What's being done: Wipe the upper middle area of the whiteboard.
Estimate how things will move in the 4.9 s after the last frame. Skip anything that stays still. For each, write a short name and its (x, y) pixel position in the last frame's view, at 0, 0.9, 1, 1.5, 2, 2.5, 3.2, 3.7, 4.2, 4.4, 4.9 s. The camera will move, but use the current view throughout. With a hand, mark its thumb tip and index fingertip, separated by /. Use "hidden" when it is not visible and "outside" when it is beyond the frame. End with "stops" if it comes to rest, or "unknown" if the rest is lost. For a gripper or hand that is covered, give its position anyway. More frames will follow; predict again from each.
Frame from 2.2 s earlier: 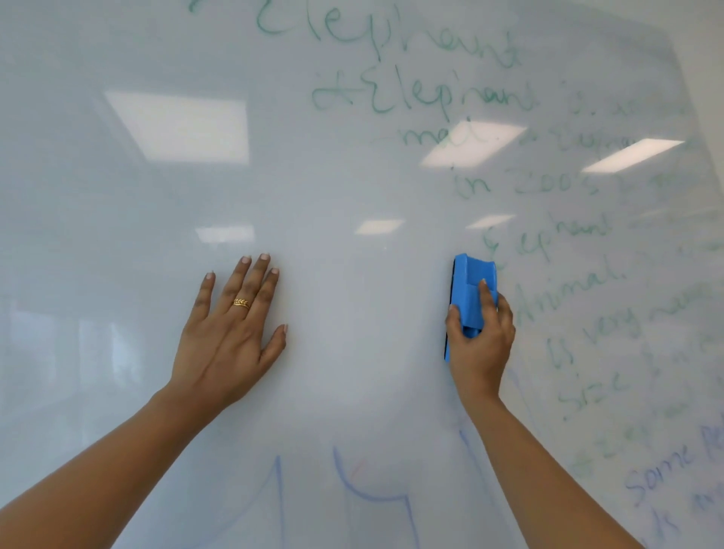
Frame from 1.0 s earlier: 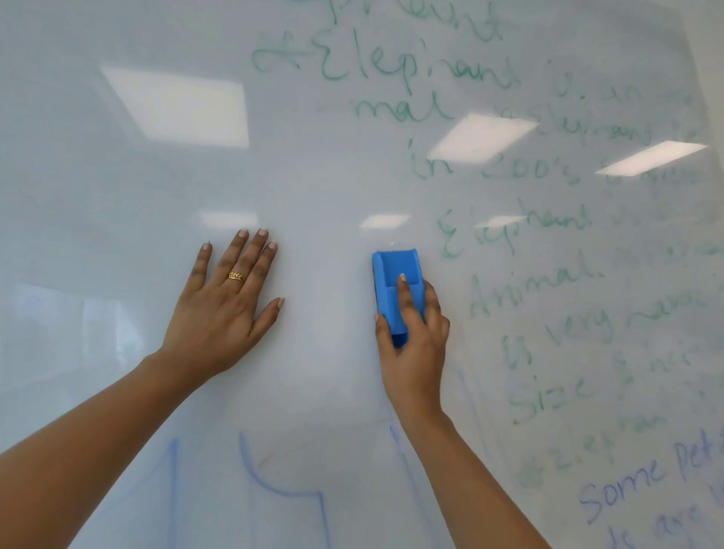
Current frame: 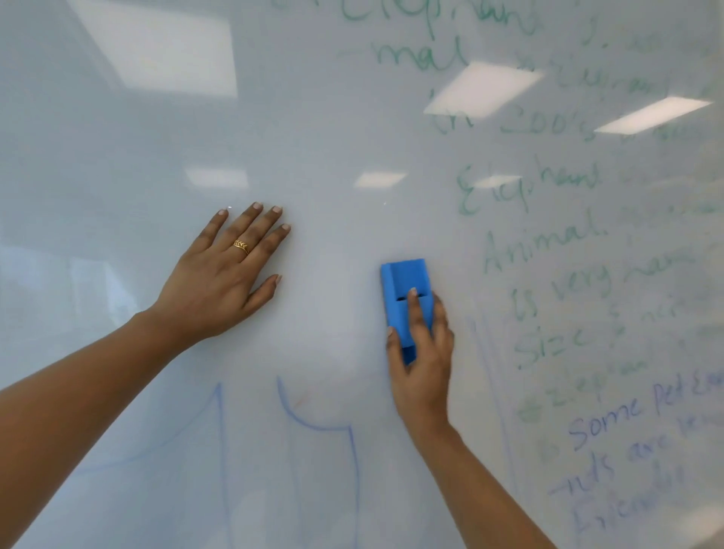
blue whiteboard eraser: (408, 310) (484, 343) (480, 335) (439, 222) (399, 201) (429, 330) (322, 350) (324, 342) (100, 374) outside outside
left hand: (277, 268)/(277, 220) (279, 274)/(278, 228) (278, 274)/(278, 228) (275, 273)/(278, 229) (247, 274)/(265, 234) (233, 283)/(252, 244) (120, 317)/(153, 271) (122, 315)/(155, 271) outside outside outside
right hand: (395, 327)/(418, 289) (470, 345)/(498, 314) (465, 336)/(493, 306) (426, 224)/(449, 187) (386, 211)/(402, 168) (412, 332)/(440, 300) (306, 371)/(333, 329) (307, 356)/(326, 321) (86, 399)/(99, 355) outside outside

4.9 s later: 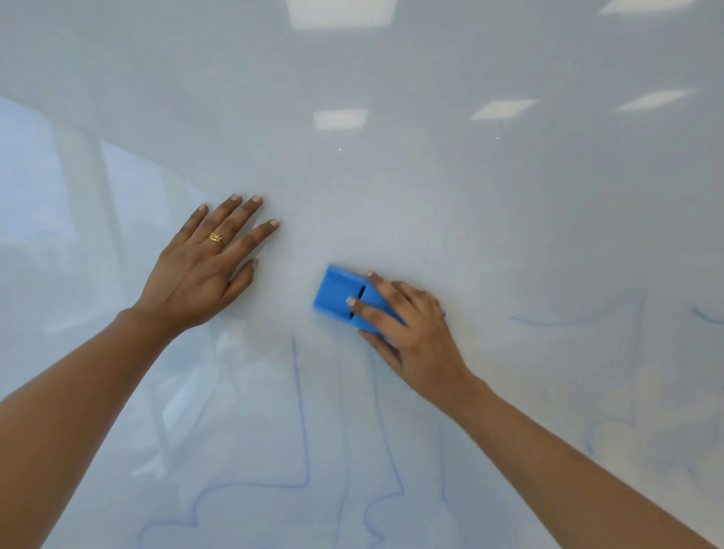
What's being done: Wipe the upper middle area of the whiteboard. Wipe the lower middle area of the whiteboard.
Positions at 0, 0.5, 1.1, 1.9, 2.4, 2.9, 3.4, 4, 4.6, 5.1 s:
blue whiteboard eraser: (369, 306) (312, 341) (311, 307) (284, 443) (186, 491) (270, 495) (143, 547) (205, 537) outside outside
left hand: (253, 254)/(269, 215) (206, 289)/(222, 246) (188, 326)/(207, 283) (170, 405)/(189, 364) (171, 406)/(186, 368) (165, 417)/(183, 381) (159, 424)/(175, 391) (150, 437)/(171, 409) (135, 473)/(158, 445) (133, 488)/(154, 458)
right hand: (364, 319)/(356, 291) (306, 357)/(295, 331) (306, 322)/(296, 293) (282, 462)/(279, 431) (173, 514)/(186, 481) (253, 500)/(290, 477) outside/(114, 539) outside/(201, 514) outside outside/(161, 544)

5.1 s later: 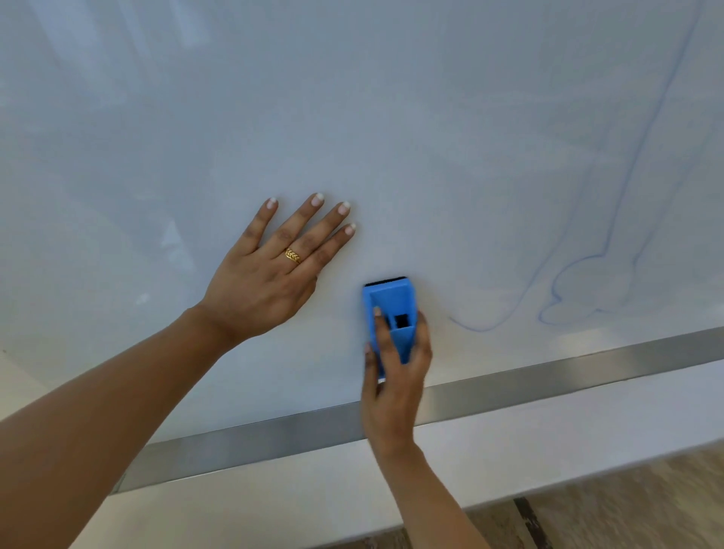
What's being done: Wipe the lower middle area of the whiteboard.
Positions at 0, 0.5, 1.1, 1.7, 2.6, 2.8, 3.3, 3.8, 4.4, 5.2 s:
blue whiteboard eraser: (391, 326) (409, 337) (442, 325) (500, 340) (544, 265) (543, 295) (609, 136) outside (649, 202) outside
left hand: (310, 254)/(344, 213) (308, 263)/(341, 223) (358, 255)/(398, 224) (427, 250)/(470, 213) (463, 188)/(509, 142) (516, 92)/(562, 27) (530, 82)/(579, 9) (529, 80)/(578, 7) (612, 66)/outside (620, 69)/outside
right hand: (366, 341)/(369, 305) (398, 358)/(398, 324) (416, 329)/(444, 300) (502, 338)/(535, 326) (543, 259)/(583, 241) (551, 284)/(582, 277) (570, 144)/(645, 92) (671, 6)/outside (649, 193)/(695, 172) outside

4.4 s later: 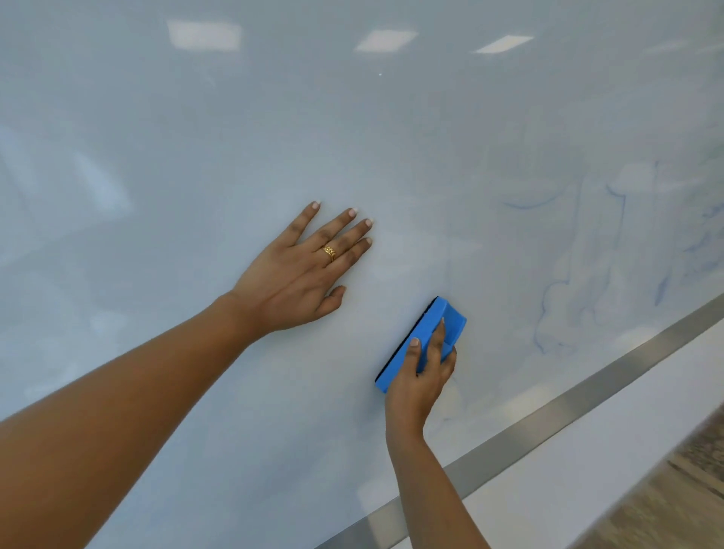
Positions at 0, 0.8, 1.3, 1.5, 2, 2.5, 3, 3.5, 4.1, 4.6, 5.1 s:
blue whiteboard eraser: (421, 344) (460, 291) (433, 336) (386, 305) (433, 388) (388, 368) (417, 427) (438, 434) (447, 364) (432, 458) (404, 388)
left hand: (344, 276)/(360, 230) (351, 275)/(367, 226) (352, 276)/(368, 226) (355, 277)/(369, 227) (357, 279)/(372, 228) (357, 278)/(372, 227) (355, 283)/(370, 234) (363, 336)/(378, 291) stops
right hand: (418, 338)/(443, 318) (458, 285)/(479, 269) (434, 327)/(460, 313) (365, 307)/(395, 276) (430, 386)/(458, 372) (374, 369)/(404, 344) (410, 425)/(438, 409) (443, 421)/(464, 417) (444, 361)/(470, 345) (440, 446)/(461, 449) (390, 387)/(422, 366)

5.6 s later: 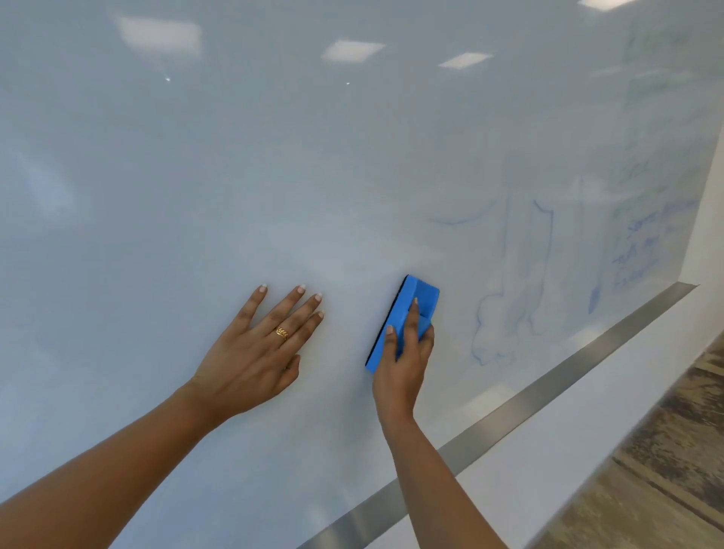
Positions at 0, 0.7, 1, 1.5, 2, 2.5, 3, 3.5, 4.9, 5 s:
blue whiteboard eraser: (403, 324) (463, 231) (488, 239) (457, 198) (508, 258) (495, 202) (510, 308) (486, 280) (508, 309) (508, 293)
left hand: (297, 344)/(313, 302) (378, 276)/(385, 228) (379, 277)/(387, 227) (390, 269)/(398, 224) (439, 254)/(444, 215) (441, 255)/(452, 214) (444, 255)/(454, 214) (445, 257)/(456, 216) (462, 289)/(475, 253) (462, 289)/(475, 253)
right hand: (392, 324)/(417, 296) (452, 233)/(473, 204) (487, 232)/(507, 216) (447, 198)/(469, 164) (510, 250)/(527, 239) (491, 199)/(512, 178) (514, 302)/(529, 294) (479, 278)/(500, 260) (512, 304)/(527, 296) (508, 291)/(525, 280)

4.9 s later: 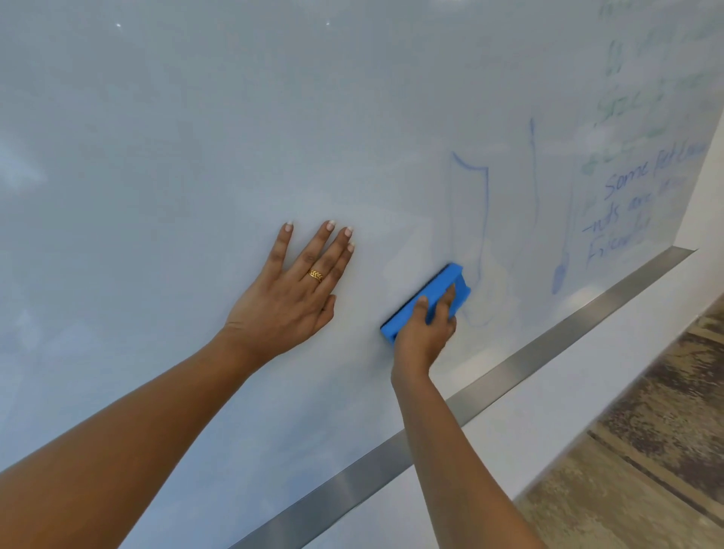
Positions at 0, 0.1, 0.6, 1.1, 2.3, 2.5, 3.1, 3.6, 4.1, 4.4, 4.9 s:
blue whiteboard eraser: (425, 303) (421, 283) (442, 358) (439, 273) (475, 185) (494, 202) (476, 179) (500, 265) (500, 314) (473, 288) (489, 313)
left hand: (336, 286)/(349, 235) (337, 287)/(350, 235) (337, 287)/(350, 236) (336, 288)/(350, 237) (362, 294)/(371, 243) (384, 277)/(397, 232) (420, 229)/(428, 183) (452, 229)/(467, 183) (457, 229)/(472, 183) stops
right hand: (428, 297)/(452, 285) (420, 281)/(446, 265) (444, 348)/(466, 343) (443, 262)/(468, 250) (467, 185)/(493, 158) (490, 200)/(513, 179) (468, 181)/(491, 154) (497, 263)/(519, 249) (505, 303)/(521, 302) (470, 285)/(493, 274) (488, 311)/(508, 301)

